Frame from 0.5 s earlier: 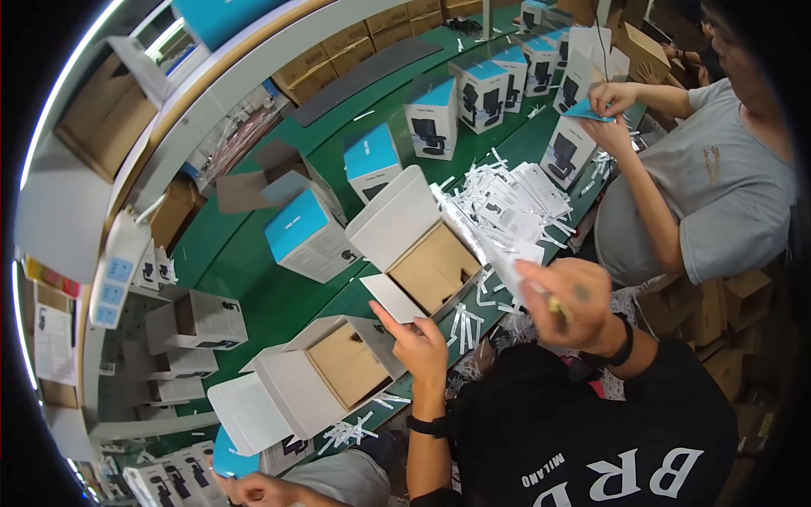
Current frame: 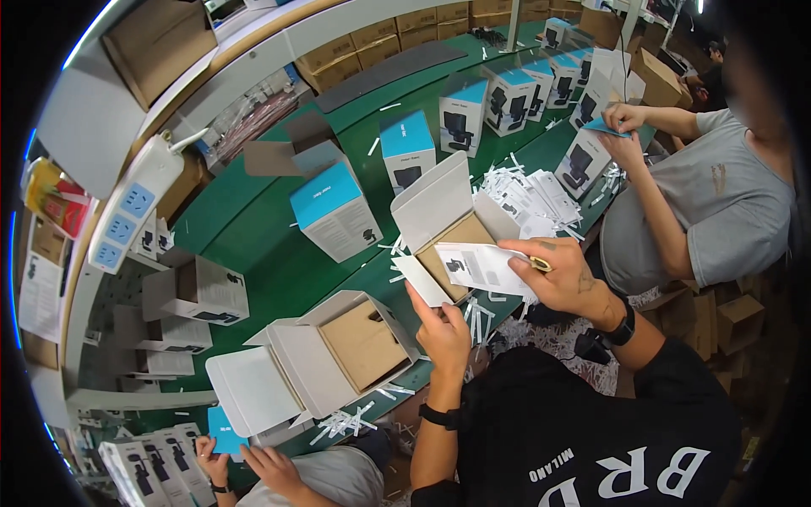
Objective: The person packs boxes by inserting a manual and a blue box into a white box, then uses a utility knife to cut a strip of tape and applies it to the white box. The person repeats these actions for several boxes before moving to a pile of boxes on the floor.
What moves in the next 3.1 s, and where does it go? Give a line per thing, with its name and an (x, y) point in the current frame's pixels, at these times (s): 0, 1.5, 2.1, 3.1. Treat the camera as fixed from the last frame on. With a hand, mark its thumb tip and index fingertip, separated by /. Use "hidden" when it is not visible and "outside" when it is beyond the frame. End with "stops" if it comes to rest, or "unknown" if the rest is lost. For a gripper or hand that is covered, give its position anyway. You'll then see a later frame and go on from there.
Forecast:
white paper manual: (482, 267) (471, 258) (448, 256) hidden
small yellow utility knife: (537, 264) (501, 249) (447, 217) hidden
left hand: (442, 307)/(402, 285) (458, 398)/(446, 401) (442, 387)/(430, 386) (446, 357)/(418, 338)
right hand: (516, 266)/(504, 245) (497, 252)/(481, 234) (449, 237)/(441, 221) (424, 269)/(415, 257)

